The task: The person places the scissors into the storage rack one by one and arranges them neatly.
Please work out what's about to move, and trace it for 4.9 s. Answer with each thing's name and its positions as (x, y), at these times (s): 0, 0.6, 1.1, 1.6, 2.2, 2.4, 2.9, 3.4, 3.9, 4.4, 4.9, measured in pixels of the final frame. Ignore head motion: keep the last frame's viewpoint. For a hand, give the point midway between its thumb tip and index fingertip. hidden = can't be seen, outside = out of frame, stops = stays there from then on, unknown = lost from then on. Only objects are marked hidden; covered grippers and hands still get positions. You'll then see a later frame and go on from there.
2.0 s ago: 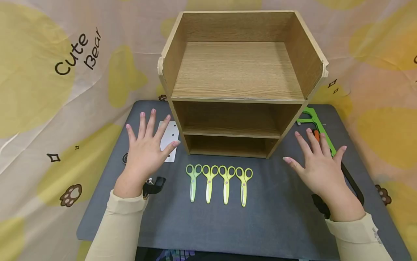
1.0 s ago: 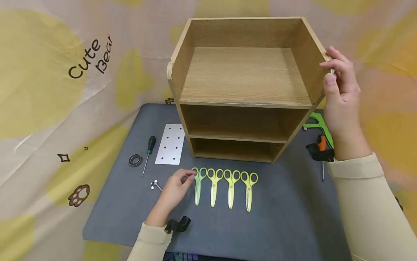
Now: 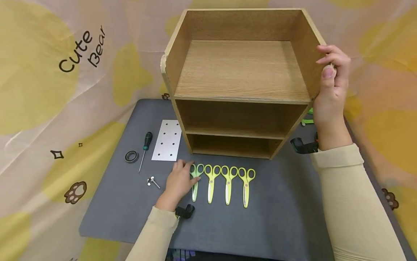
light green scissors: (196, 179) (195, 183) (187, 189) (183, 198) (198, 168) (197, 154) (199, 119) (201, 93) (200, 78) (191, 77) (191, 78)
left hand: (194, 171) (189, 173) (186, 178) (187, 189) (193, 168) (185, 160) (189, 127) (200, 106) (205, 96) (196, 96) (196, 96)

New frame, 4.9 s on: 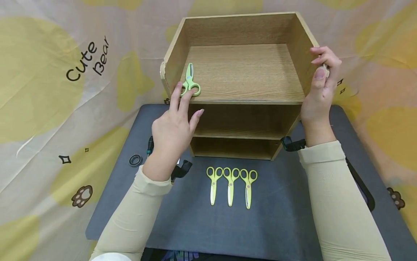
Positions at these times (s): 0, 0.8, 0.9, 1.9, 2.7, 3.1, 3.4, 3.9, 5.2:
yellow scissors: (214, 182) (214, 182) (214, 182) (214, 183) (211, 183) (211, 181) (215, 174) (227, 152) (215, 90)
left hand: (195, 100) (195, 101) (193, 101) (215, 176) (214, 177) (213, 173) (217, 167) (228, 153) (216, 100)

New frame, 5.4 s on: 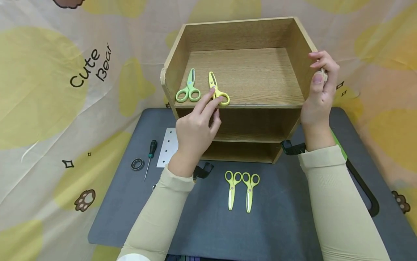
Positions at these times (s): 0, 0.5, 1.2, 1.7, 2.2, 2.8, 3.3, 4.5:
left hand: (216, 103) (213, 103) (214, 104) (214, 104) (215, 105) (235, 165) (233, 177) (235, 180)

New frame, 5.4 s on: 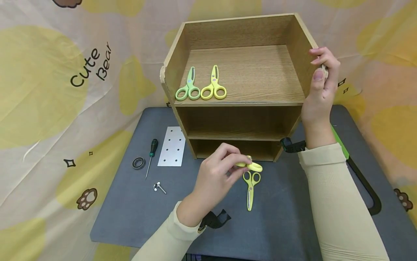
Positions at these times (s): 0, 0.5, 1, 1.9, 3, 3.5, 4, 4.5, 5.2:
yellow scissors: (250, 164) (243, 134) (244, 108) (248, 84) (239, 82) stops
left hand: (248, 166) (236, 141) (243, 117) (255, 104) (249, 114) (253, 165) (251, 177) (254, 183) (252, 184)

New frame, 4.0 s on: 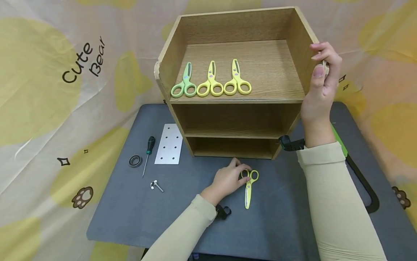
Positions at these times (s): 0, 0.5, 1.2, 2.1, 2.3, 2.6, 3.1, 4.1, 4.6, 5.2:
yellow scissors: (249, 185) (248, 187) (245, 185) (257, 156) (263, 155) (269, 143) (280, 109) (279, 81) (271, 78) (268, 78)
left hand: (249, 175) (252, 181) (250, 183) (262, 154) (265, 151) (274, 146) (279, 120) (275, 106) (266, 107) (274, 119)

